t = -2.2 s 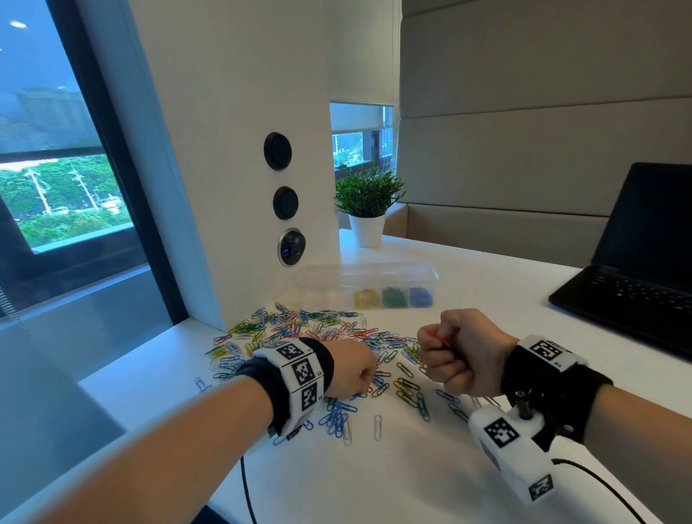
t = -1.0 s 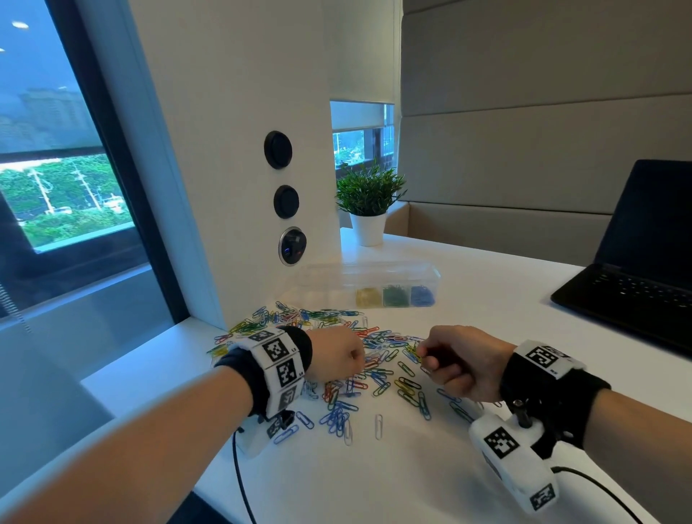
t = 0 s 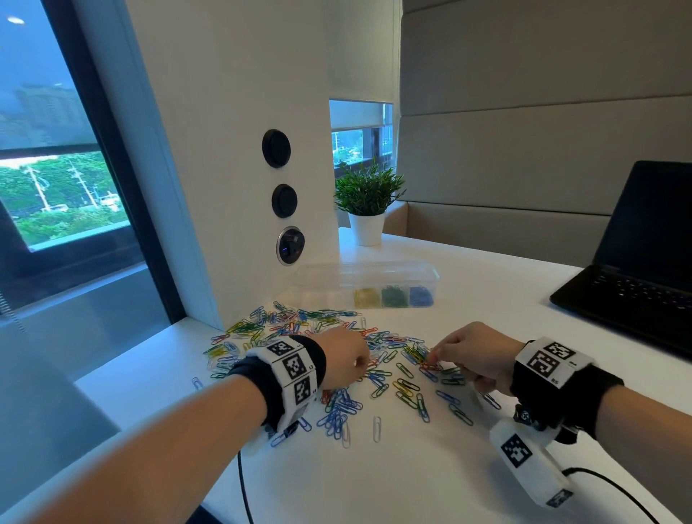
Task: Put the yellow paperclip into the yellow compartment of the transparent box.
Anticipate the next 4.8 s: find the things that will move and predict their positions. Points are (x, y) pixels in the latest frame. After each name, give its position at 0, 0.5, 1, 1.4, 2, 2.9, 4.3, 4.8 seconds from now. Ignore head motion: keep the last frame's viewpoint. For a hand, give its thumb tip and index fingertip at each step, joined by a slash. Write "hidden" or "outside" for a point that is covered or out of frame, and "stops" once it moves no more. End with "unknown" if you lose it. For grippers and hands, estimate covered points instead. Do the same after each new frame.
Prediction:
left hand: (363, 363)/(360, 371) (366, 299)/(362, 314) (366, 294)/(355, 295) (376, 347)/(376, 350) (379, 361)/(367, 357) (371, 272)/(374, 280) (402, 342)/(423, 349) (402, 343)/(419, 350)
right hand: (432, 358)/(428, 366) (457, 342)/(440, 352) (428, 362)/(429, 369) (436, 339)/(450, 342) (444, 333)/(441, 343) (437, 352)/(440, 350) (443, 325)/(437, 336) (452, 342)/(433, 356)

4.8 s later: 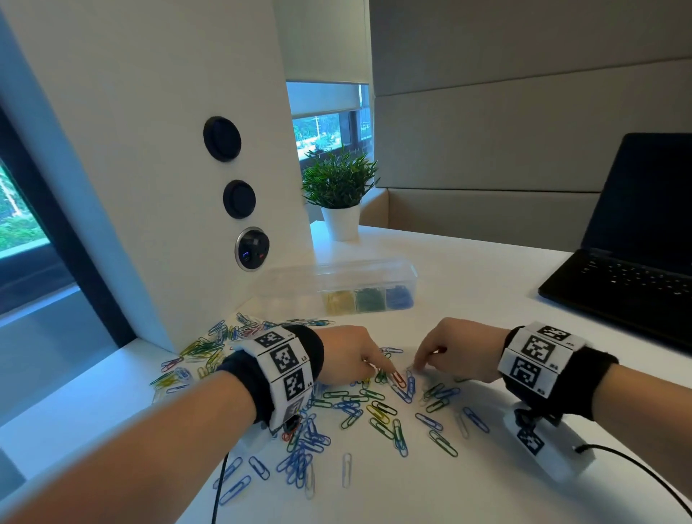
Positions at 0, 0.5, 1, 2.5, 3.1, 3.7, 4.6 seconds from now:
left hand: (375, 360)/(396, 364) (398, 370)/(391, 371) (408, 380)/(404, 372) (313, 279)/(313, 299) (332, 350)/(338, 339) (338, 346)/(341, 347) (323, 341)/(324, 342)
right hand: (432, 354)/(412, 370) (439, 327)/(428, 343) (435, 329)/(429, 339) (385, 351)/(385, 352) (377, 355)/(380, 353) (385, 329)/(393, 336) (361, 310)/(358, 318)

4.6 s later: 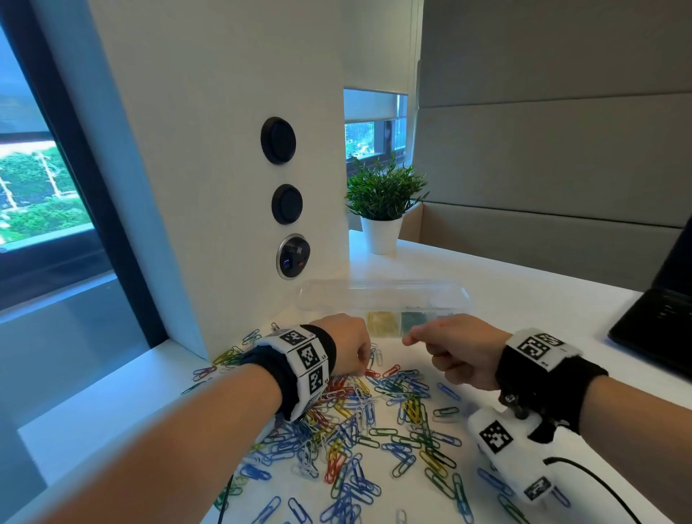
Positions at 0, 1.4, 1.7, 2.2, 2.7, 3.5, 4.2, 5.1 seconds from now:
bunch of red paperclips: hidden (352, 333) (346, 326) (354, 296) (349, 294) (341, 292) (349, 324) (349, 324)
bunch of red paperclips: hidden hidden hidden (372, 281) (351, 302) (349, 324) stops
left hand: (365, 366)/(365, 366) (345, 337)/(336, 346) (342, 329)/(333, 339) (347, 285)/(335, 298) (318, 261)/(320, 273) (325, 254)/(341, 269) (319, 286)/(323, 294) (348, 417)/(349, 409)
right hand: (413, 337)/(408, 346) (397, 366)/(414, 374) (397, 367)/(404, 373) (366, 279)/(376, 289) (352, 259)/(350, 286) (363, 298)/(372, 313) (372, 279)/(370, 282) (404, 419)/(389, 409)

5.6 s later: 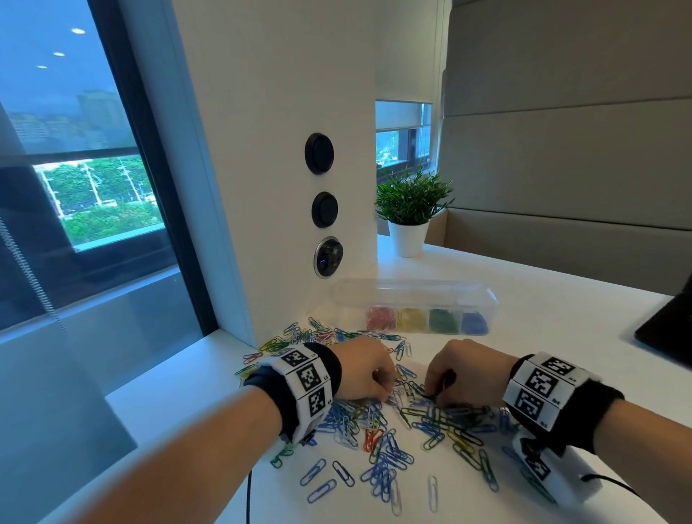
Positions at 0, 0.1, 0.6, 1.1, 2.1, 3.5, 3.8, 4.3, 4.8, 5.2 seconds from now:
bunch of white paperclips: hidden hidden hidden hidden (435, 365) hidden hidden hidden hidden (360, 398)
left hand: (388, 394)/(385, 393) (387, 387)/(384, 386) (362, 394)/(362, 393) (368, 411)/(384, 407) (368, 363)/(374, 362) (333, 418)/(340, 419) (297, 433)/(301, 426) (310, 445)/(309, 442) (308, 416)/(305, 420) (306, 390)/(305, 397)
right hand: (434, 401)/(423, 394) (436, 401)/(423, 395) (417, 397)/(407, 398) (433, 404)/(425, 400) (444, 378)/(440, 377) (390, 442)/(388, 439) (341, 439)/(345, 434) (356, 427)/(360, 437) (361, 426)/(366, 436) (368, 409)/(374, 415)

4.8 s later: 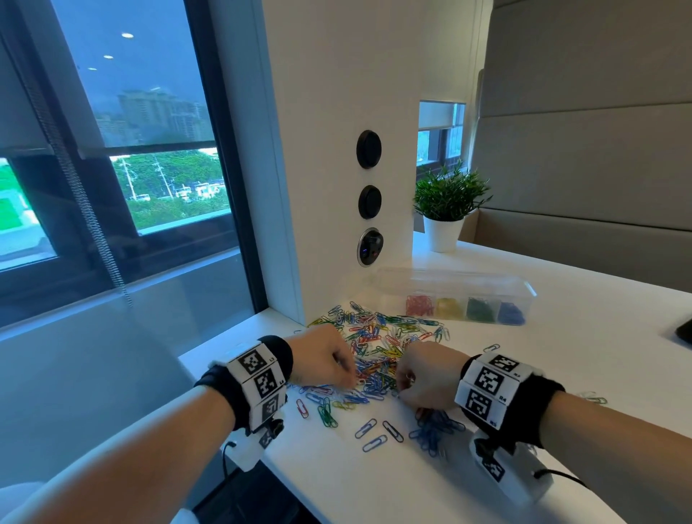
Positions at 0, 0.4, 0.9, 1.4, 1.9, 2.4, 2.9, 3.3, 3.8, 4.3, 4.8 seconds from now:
bunch of white paperclips: hidden hidden (328, 336) hidden hidden hidden (302, 324) hidden hidden hidden hidden
bunch of white paperclips: hidden (408, 367) (445, 332) (400, 350) hidden hidden hidden hidden hidden (397, 328) hidden
left hand: (360, 381)/(357, 385) (358, 359)/(358, 364) (332, 329)/(335, 332) (347, 398)/(348, 391) (345, 369)/(341, 376) (348, 357)/(337, 364) (312, 312)/(309, 317) (343, 377)/(341, 377) (351, 384)/(351, 379) (344, 367)/(342, 370) (320, 367)/(317, 371)
right hand: (406, 395)/(410, 404) (414, 378)/(421, 382) (446, 333)/(444, 334) (397, 350)/(396, 359) (409, 361)/(402, 367) (373, 371)/(373, 375) (361, 353)/(364, 354) (365, 352)/(368, 360) (386, 346)/(404, 344) (388, 320)/(397, 328) (370, 359)/(358, 373)

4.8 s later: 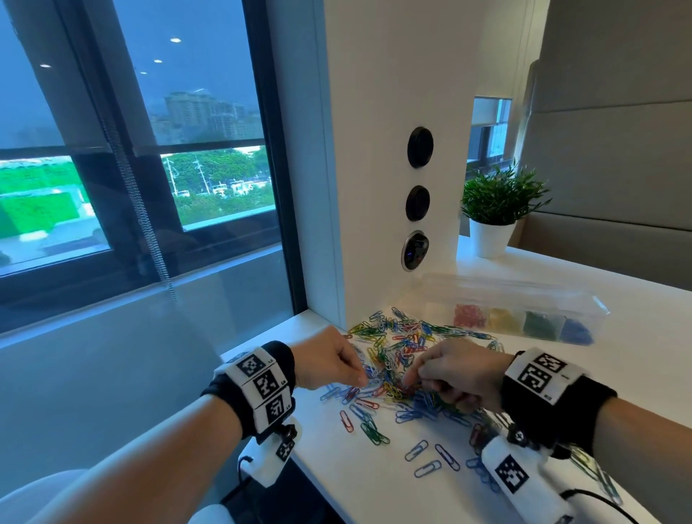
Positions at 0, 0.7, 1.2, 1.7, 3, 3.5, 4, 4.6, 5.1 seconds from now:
left hand: (366, 379)/(362, 382) (371, 370)/(346, 377) (349, 330)/(347, 344) (364, 348)/(347, 358) (380, 367)/(380, 371) (387, 379)/(384, 378) (386, 309)/(377, 310) (400, 347)/(397, 350) (398, 359)/(396, 360)
right hand: (420, 373)/(406, 388) (392, 402)/(406, 410) (403, 399)/(420, 410) (409, 376)/(418, 390) (445, 368)/(433, 376) (454, 368)/(445, 377) (451, 339)/(451, 346) (434, 350)/(440, 348) (441, 347)/(442, 352)

